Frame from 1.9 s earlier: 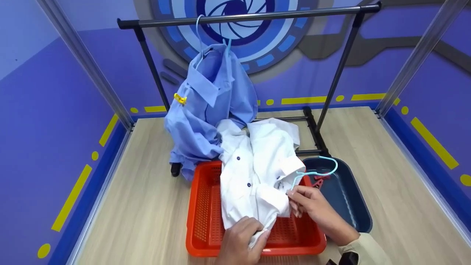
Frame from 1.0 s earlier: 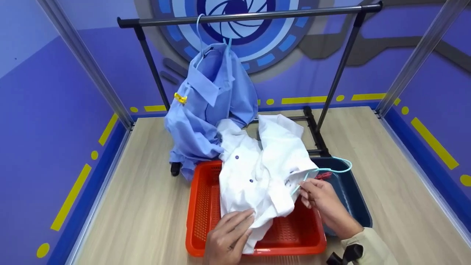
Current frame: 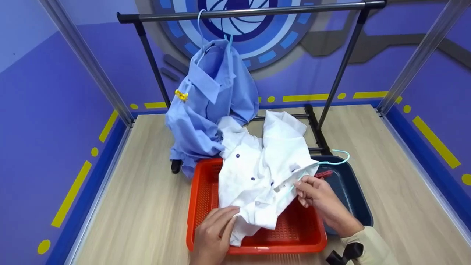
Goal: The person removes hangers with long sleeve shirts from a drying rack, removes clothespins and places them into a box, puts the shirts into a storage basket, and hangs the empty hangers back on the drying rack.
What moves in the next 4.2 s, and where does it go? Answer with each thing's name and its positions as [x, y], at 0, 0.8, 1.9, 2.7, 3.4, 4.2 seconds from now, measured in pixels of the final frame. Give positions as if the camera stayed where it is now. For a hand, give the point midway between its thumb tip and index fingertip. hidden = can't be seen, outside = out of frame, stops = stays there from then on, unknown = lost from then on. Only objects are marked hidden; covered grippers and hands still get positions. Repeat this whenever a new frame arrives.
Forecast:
white long sleeve shirt: [262, 173] [262, 172] [264, 171] [263, 169] [262, 169] [257, 158]
mint green wire hanger: [306, 174] [304, 170] [305, 174] [302, 184] [306, 192] [298, 198]
left hand: [241, 215] [262, 215] [264, 214] [258, 208] [254, 199] [237, 188]
right hand: [298, 187] [293, 186] [293, 191] [307, 196] [318, 205] [324, 221]

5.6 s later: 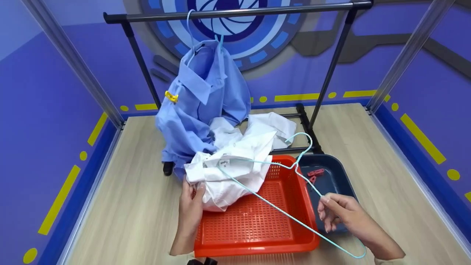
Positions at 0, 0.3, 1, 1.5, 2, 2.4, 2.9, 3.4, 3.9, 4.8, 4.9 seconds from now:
white long sleeve shirt: [237, 162] [237, 162] [237, 162] [242, 162] [246, 164] [245, 166] stops
mint green wire hanger: [289, 191] [293, 192] [319, 184] [340, 165] [347, 162] [328, 141] [320, 121] [314, 106] [315, 92] [313, 67] [313, 65]
left hand: [197, 180] [197, 181] [198, 181] [205, 183] [221, 197] [231, 207] [233, 209] stops
right hand: [323, 208] [327, 206] [362, 205] [366, 192] [351, 170] [341, 157] [335, 140] [328, 124] [327, 110] [323, 84] [324, 82]

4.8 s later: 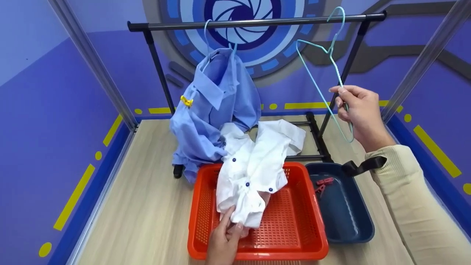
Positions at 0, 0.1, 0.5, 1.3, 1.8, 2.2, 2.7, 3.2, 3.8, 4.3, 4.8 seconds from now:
mint green wire hanger: [326, 76] [327, 74] [326, 70] [323, 68] [318, 72] [318, 75] [314, 77] stops
right hand: [335, 92] [336, 91] [333, 86] [331, 82] [327, 86] [327, 89] [345, 95] [326, 131] [299, 163] [277, 177] [279, 186]

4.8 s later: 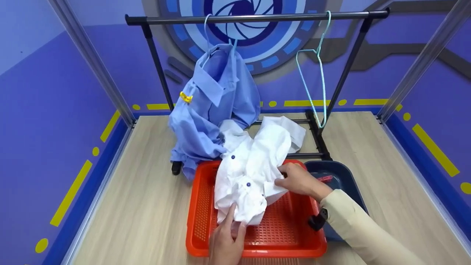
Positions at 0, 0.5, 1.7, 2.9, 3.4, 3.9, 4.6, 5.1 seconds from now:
white long sleeve shirt: [253, 171] [254, 170] [257, 171] [254, 176] hidden hidden [264, 192] [269, 209]
left hand: [244, 213] [245, 212] [259, 208] [245, 203] unknown
right hand: [278, 184] [267, 188] [263, 196] [270, 208] [307, 186] stops

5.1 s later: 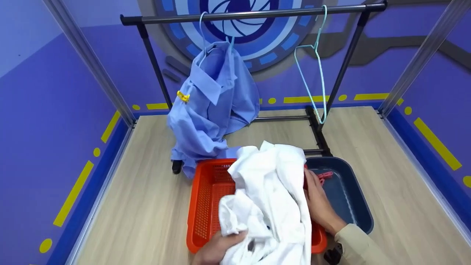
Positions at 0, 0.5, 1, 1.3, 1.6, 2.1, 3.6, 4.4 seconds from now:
white long sleeve shirt: [269, 206] [249, 190] [256, 191] [265, 196] [265, 193] [265, 192] [255, 199] [250, 202]
left hand: [250, 226] [221, 191] [237, 182] [257, 183] [255, 169] [254, 182] [258, 194] [250, 191]
right hand: [304, 180] [304, 183] [303, 183] [304, 183] [303, 184] [295, 180] [253, 198] [260, 217]

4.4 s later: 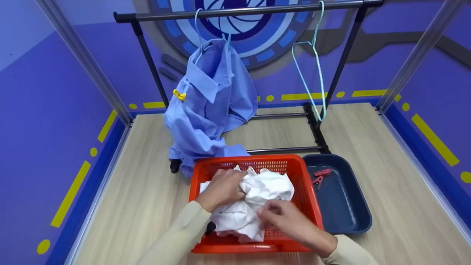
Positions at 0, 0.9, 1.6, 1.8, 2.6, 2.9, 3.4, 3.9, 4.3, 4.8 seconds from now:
left hand: [248, 190] [237, 208] [237, 214] [239, 212] [241, 173] [213, 135] [176, 109] [185, 104] [186, 100] [190, 102]
right hand: [258, 215] [262, 194] [259, 205] [259, 205] [273, 182] [285, 176] [299, 179] [306, 185] [312, 189] [309, 191]

